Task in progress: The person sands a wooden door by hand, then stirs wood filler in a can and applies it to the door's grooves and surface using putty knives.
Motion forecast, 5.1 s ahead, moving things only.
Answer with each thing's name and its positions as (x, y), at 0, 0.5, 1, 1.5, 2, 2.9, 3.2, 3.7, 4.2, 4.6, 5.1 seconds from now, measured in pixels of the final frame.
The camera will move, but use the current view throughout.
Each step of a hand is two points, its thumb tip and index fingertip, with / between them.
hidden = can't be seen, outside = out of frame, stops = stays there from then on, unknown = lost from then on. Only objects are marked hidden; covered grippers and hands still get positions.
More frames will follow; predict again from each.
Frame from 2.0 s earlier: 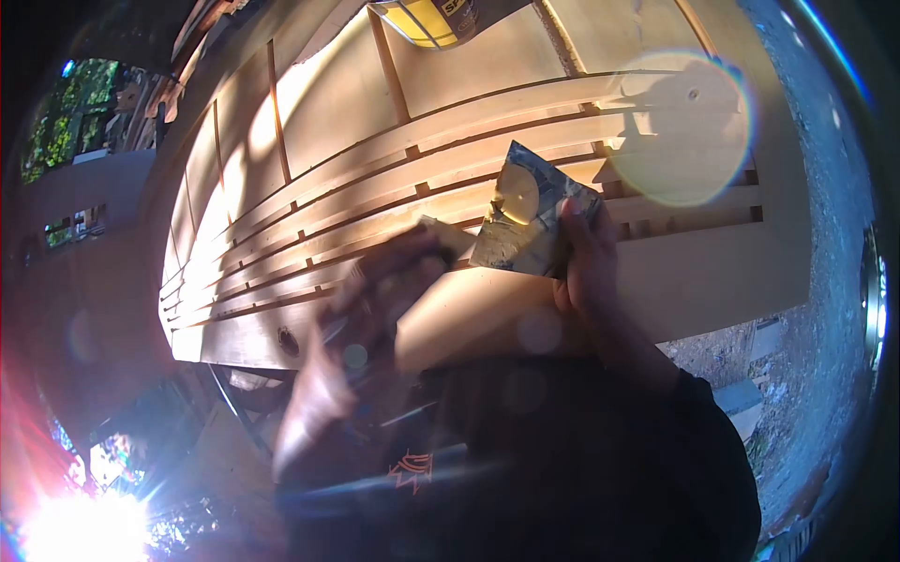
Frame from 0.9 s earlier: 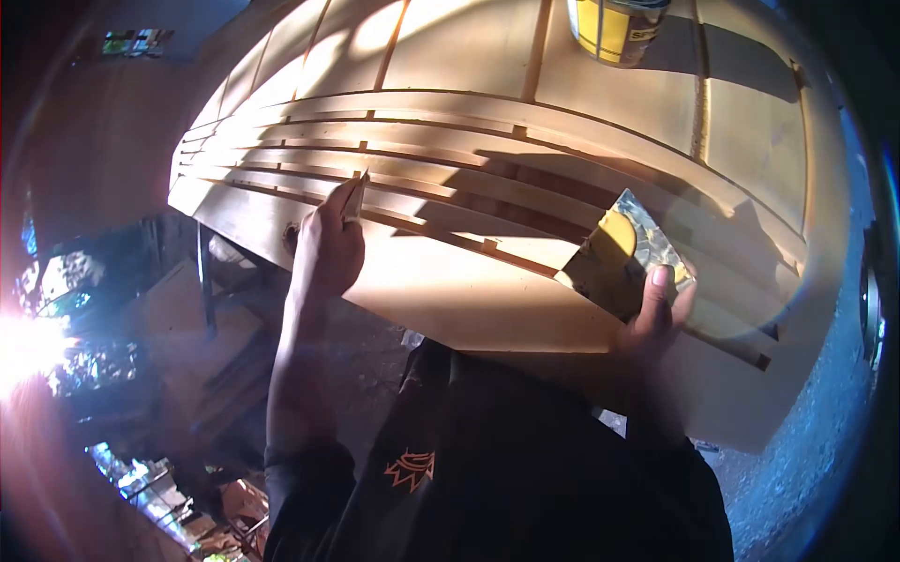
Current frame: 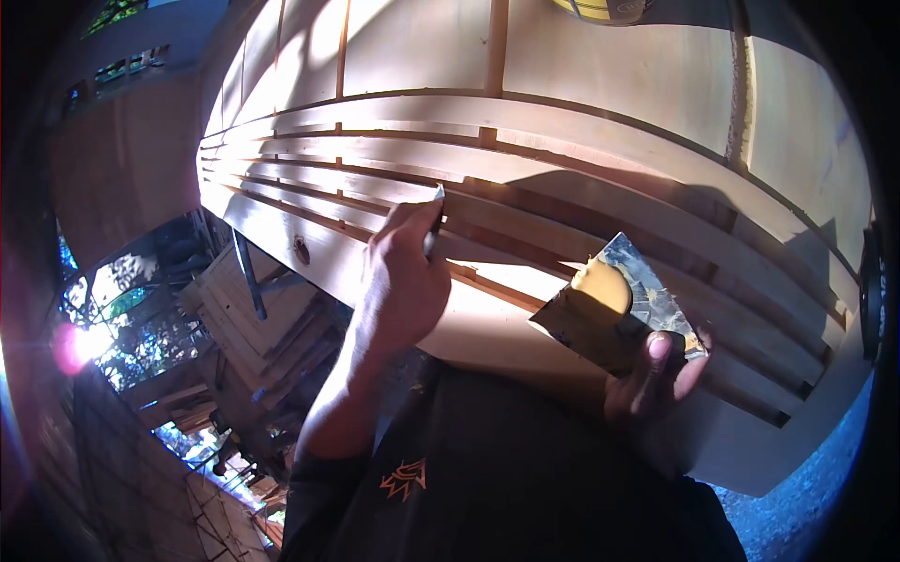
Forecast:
dark metal putty scraper: (435, 222) (419, 218) (556, 274) (573, 272) (385, 210) (322, 193) (357, 202) (510, 199) (542, 194) (412, 266) (226, 230)
metal scraper with yellow filler blob: (616, 309) (655, 316) (765, 359) (762, 358) (751, 347) (712, 326) (710, 325) (753, 276) (723, 452) (657, 493) (424, 367)
left hand: (429, 250)/(436, 205) (407, 263)/(427, 210) (535, 326)/(552, 267) (541, 322)/(569, 270) (375, 240)/(388, 196) (330, 194)/(332, 182) (353, 220)/(369, 190) (487, 190)/(544, 180) (522, 189)/(580, 180) (334, 268)/(421, 165) (205, 232)/(211, 214)
right hand: (659, 344)/(679, 304) (707, 348)/(710, 316) (799, 418)/(808, 368) (783, 410)/(782, 360) (787, 395)/(788, 350) (757, 390)/(755, 332) (755, 387)/(756, 338) (736, 346)/(754, 333) (727, 503)/(748, 471) (645, 534)/(670, 511) (414, 408)/(453, 391)

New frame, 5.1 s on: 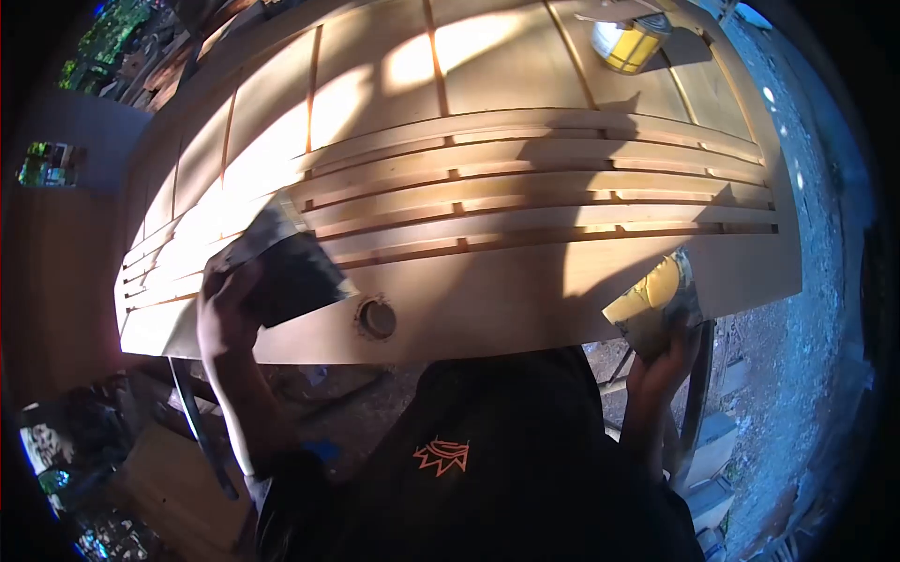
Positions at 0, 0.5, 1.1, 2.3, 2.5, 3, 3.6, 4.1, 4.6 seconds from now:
dark metal putty scraper: (285, 264) (246, 302) (266, 307) (304, 225) (295, 204) (310, 193) (307, 194) (300, 203) (324, 205)
metal scraper with yellow filler blob: (655, 302) (532, 296) (510, 244) (523, 286) (518, 286) (522, 287) (526, 289) (458, 301) (435, 276)
left hand: (244, 262)/(250, 240) (241, 332)/(241, 292) (269, 351)/(268, 294) (320, 252)/(336, 221) (291, 226)/(329, 203) (314, 227)/(344, 205) (304, 218)/(339, 213) (269, 220)/(307, 202) (297, 220)/(336, 190)
right hand: (689, 314)/(686, 297) (571, 298)/(571, 274) (538, 252)/(539, 227) (552, 291)/(571, 273) (551, 289)/(559, 276) (556, 293)/(562, 278) (553, 298)/(574, 281) (489, 307)/(504, 287) (476, 277)/(476, 263)

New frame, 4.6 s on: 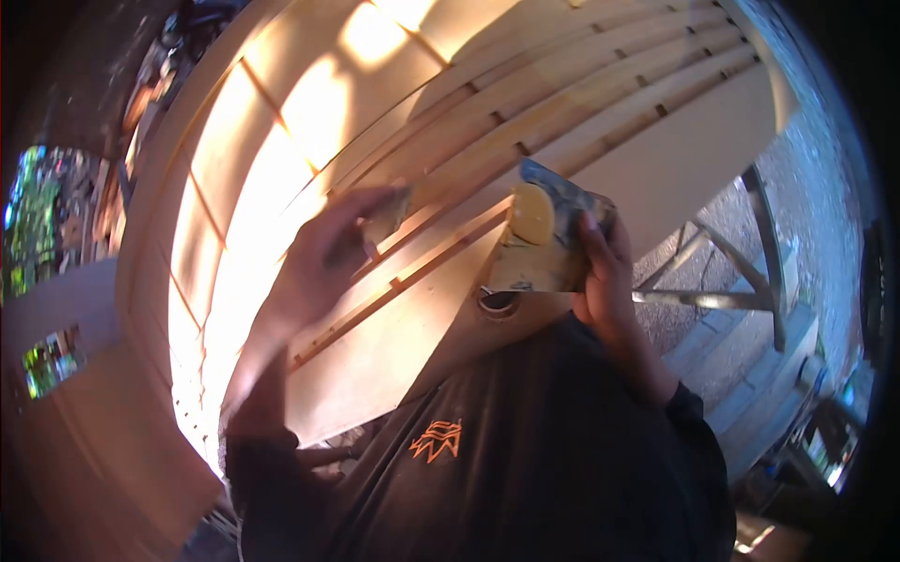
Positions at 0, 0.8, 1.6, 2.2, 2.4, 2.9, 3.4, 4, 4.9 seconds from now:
dark metal putty scraper: (387, 218) (398, 270) (334, 261) (328, 227) (330, 223) (477, 224) (443, 234) (320, 229) (300, 239)
metal scraper with yellow filler blob: (544, 232) (529, 251) (542, 226) (542, 228) (545, 227) (553, 206) (553, 207) (554, 236) (549, 237)
left hand: (363, 251)/(393, 193) (410, 334)/(460, 288) (356, 279)/(367, 242) (320, 231)/(355, 203) (324, 227)/(358, 197) (467, 282)/(516, 257) (446, 306)/(497, 261) (326, 264)/(357, 250) (289, 246)/(327, 212)
right hand: (589, 214)/(576, 200) (567, 241)/(568, 215) (582, 216)/(580, 200) (586, 216)/(582, 201) (589, 215)/(586, 200) (590, 189)/(572, 177) (591, 192)/(583, 169) (593, 247)/(603, 223) (586, 243)/(595, 220)

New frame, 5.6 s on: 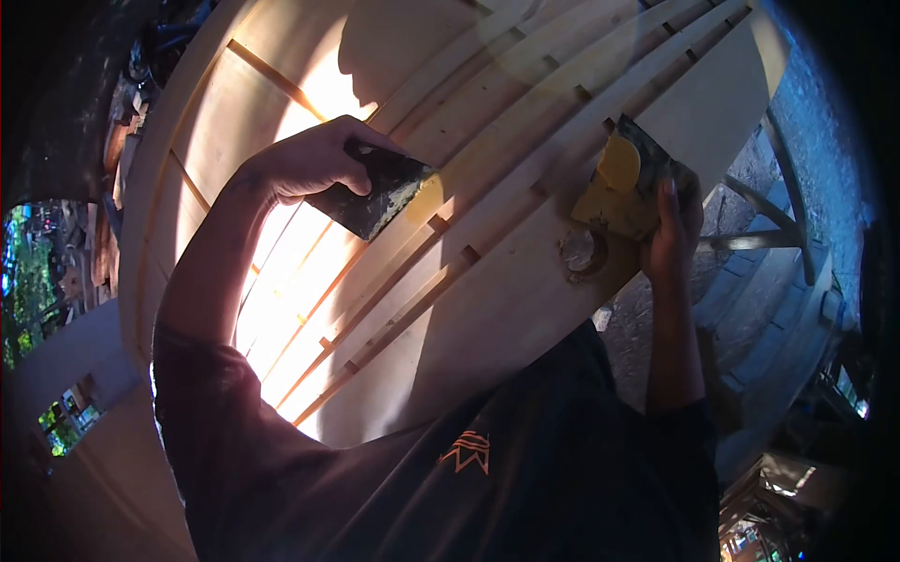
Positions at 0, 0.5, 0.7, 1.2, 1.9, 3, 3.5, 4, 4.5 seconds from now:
dark metal putty scraper: (374, 188) (329, 270) (349, 286) (381, 277) (445, 211) (509, 159) (418, 171) (409, 172) (364, 198)
metal scraper with yellow filler blob: (627, 180) (626, 184) (608, 166) (594, 151) (584, 156) (583, 152) (587, 149) stops
left hand: (360, 196)/(404, 163) (311, 317)/(327, 258) (378, 320)/(373, 266) (418, 296)/(413, 249) (449, 245)/(434, 197) (491, 190)/(480, 139) (407, 208)/(418, 163) (403, 165)/(418, 147) (358, 218)/(369, 180)
right hand: (671, 179)/(666, 159) (667, 180)/(662, 159) (652, 153)/(641, 140) (623, 131)/(615, 115) (620, 132)/(606, 120) (624, 128)/(608, 117) stops

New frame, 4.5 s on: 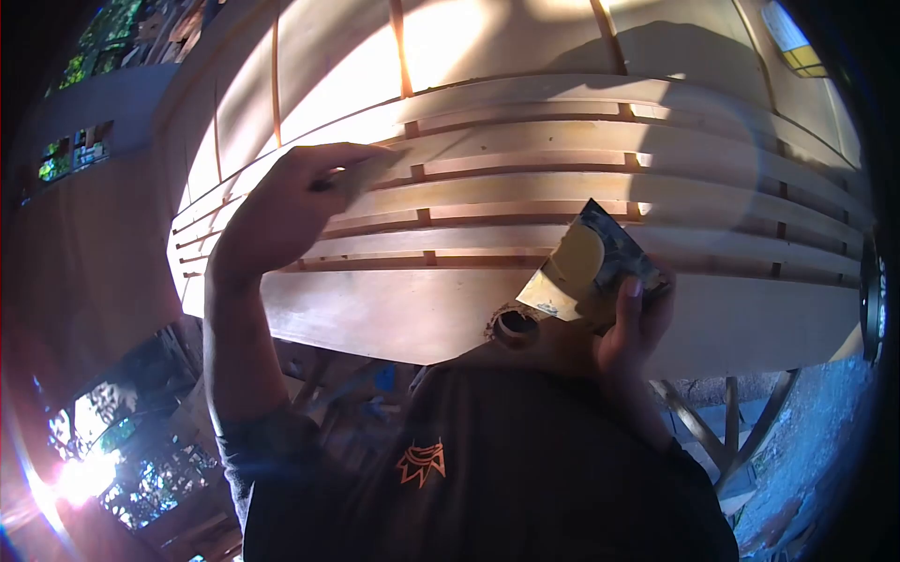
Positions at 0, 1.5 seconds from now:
dark metal putty scraper: (361, 174) (327, 205)
left hand: (344, 189)/(378, 159) (315, 219)/(340, 181)

